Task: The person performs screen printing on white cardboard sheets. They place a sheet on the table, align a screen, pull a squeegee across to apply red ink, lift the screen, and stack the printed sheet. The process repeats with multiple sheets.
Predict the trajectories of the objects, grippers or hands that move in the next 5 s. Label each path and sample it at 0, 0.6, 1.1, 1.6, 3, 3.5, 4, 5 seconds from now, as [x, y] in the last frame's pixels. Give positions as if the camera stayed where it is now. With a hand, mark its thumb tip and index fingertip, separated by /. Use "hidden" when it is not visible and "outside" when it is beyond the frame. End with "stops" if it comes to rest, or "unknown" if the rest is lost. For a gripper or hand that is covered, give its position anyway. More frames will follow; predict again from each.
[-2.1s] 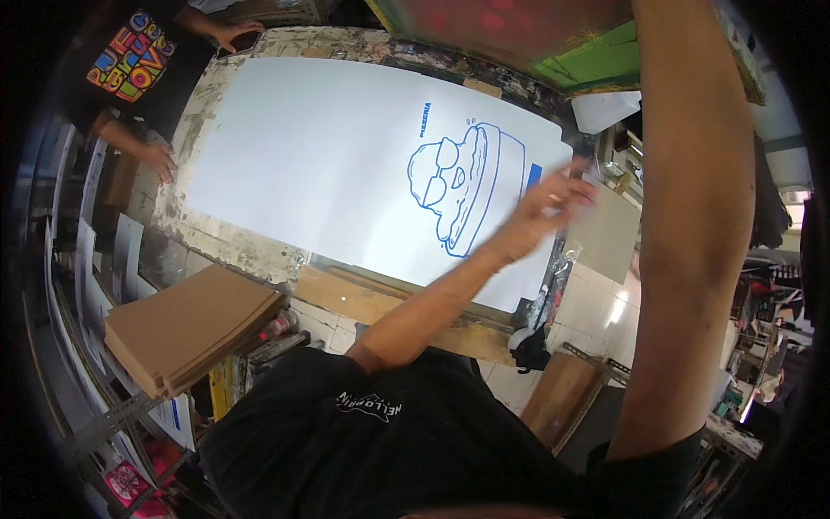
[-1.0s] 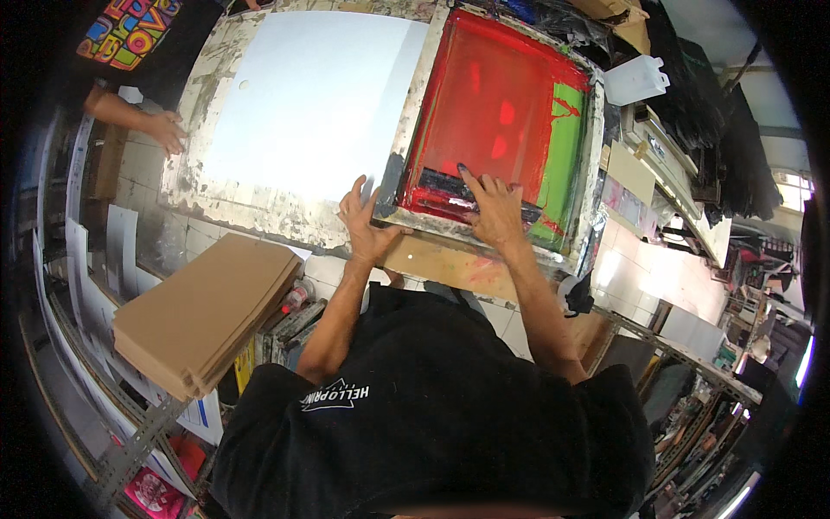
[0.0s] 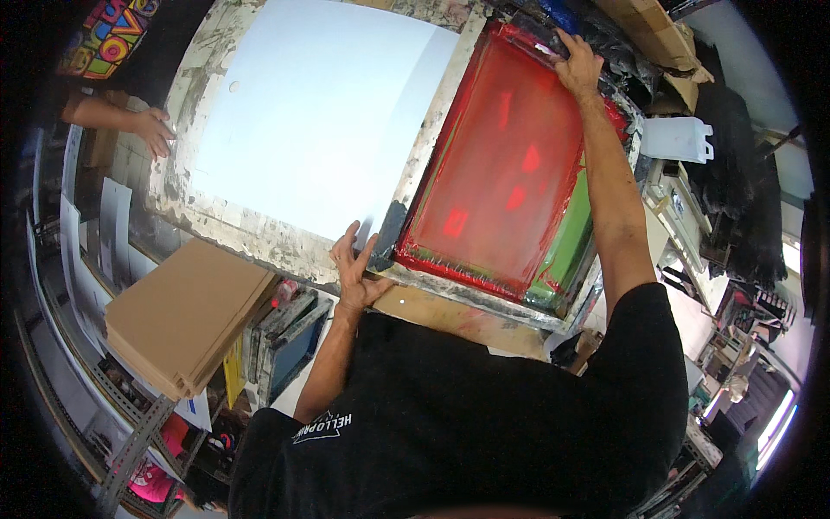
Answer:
screen printing frame with red and green mesh: [508, 171] [510, 169] [555, 219] [688, 166] [636, 71] [637, 75] [629, 61] [632, 63]
ink-stained squeegee: [565, 65] [532, 132] [540, 280] hidden hidden hidden hidden hidden
left hand: [403, 273]/[377, 233] [399, 274]/[372, 235] [432, 261]/[351, 193] [170, 294]/[150, 296] [169, 359]/[156, 371] [179, 265]/[168, 269] [307, 283]/[292, 282] [169, 350]/[155, 367]
right hand: [551, 55]/[557, 26] [523, 135]/[518, 107] [517, 296]/[554, 254] unknown

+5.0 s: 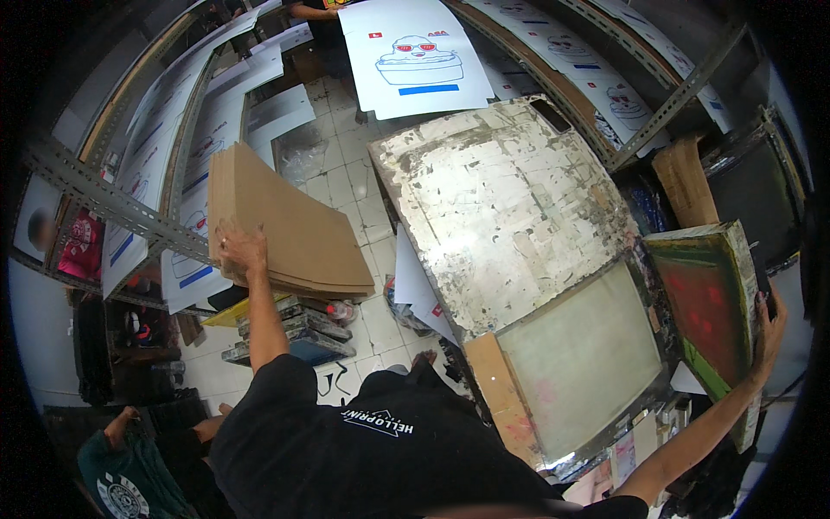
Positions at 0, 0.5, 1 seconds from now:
left hand: [258, 226]/[232, 216] [377, 184]/[363, 161] [602, 471]/[626, 475]

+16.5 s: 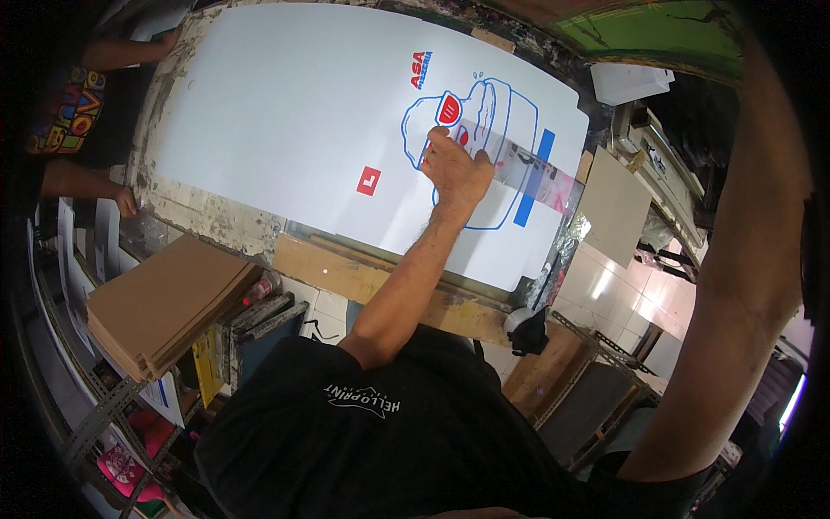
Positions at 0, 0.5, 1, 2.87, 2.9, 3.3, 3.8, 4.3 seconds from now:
screen printing frame with red and green mesh: hidden hidden outside [429, 116] [431, 116] [430, 119] [425, 133] [436, 129]
ink-stained squeegee: hidden hidden hidden [390, 203] [391, 204] [407, 197] [461, 69] [479, 17]
ink-stained transparent film strip: [525, 169] [631, 206] [607, 231] stops
left hand: [477, 160]/[445, 134] [642, 240]/[646, 186] [352, 109]/[334, 40] [332, 235]/[301, 194] [333, 235]/[302, 194] [321, 233]/[304, 201] [318, 242]/[301, 208] [320, 239]/[298, 207]

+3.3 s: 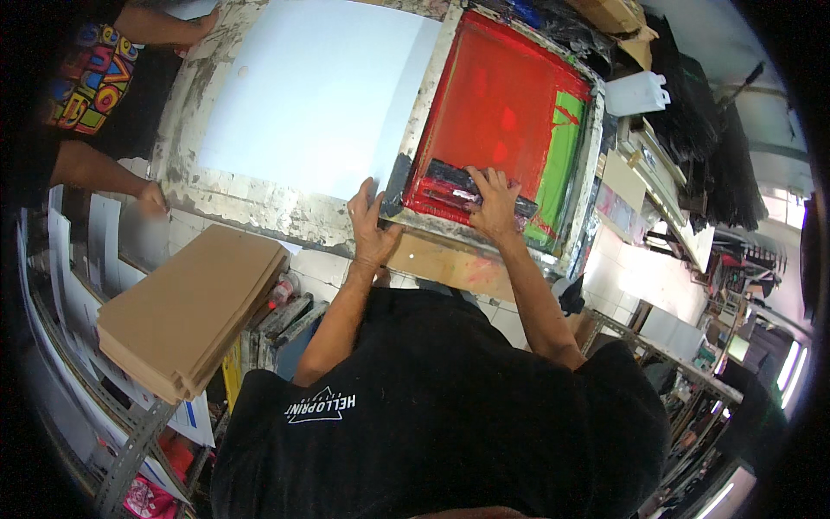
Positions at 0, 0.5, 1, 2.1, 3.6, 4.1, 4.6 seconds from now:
screen printing frame with red and green mesh: [499, 127] [493, 138] [497, 135] [633, 97] [511, 135] stops
ink-stained squeegee: [480, 191] [513, 85] [525, 42] hidden [521, 30] stops
white plastic jug: [635, 93] [635, 93] [635, 93] [635, 93] [618, 93] [578, 58] [617, 88]
left hand: [396, 223]/[383, 193] [397, 232]/[384, 199] [399, 228]/[379, 198] [501, 0]/outside [385, 212]/[364, 184] [393, 207]/[372, 183] [396, 205]/[374, 181]
right hand: [472, 206]/[472, 167] [507, 93]/[512, 59] [509, 41]/[517, 11] [658, 268]/[675, 264] [590, 89]/[590, 71] [550, 53]/[549, 36] [576, 76]/[586, 69]

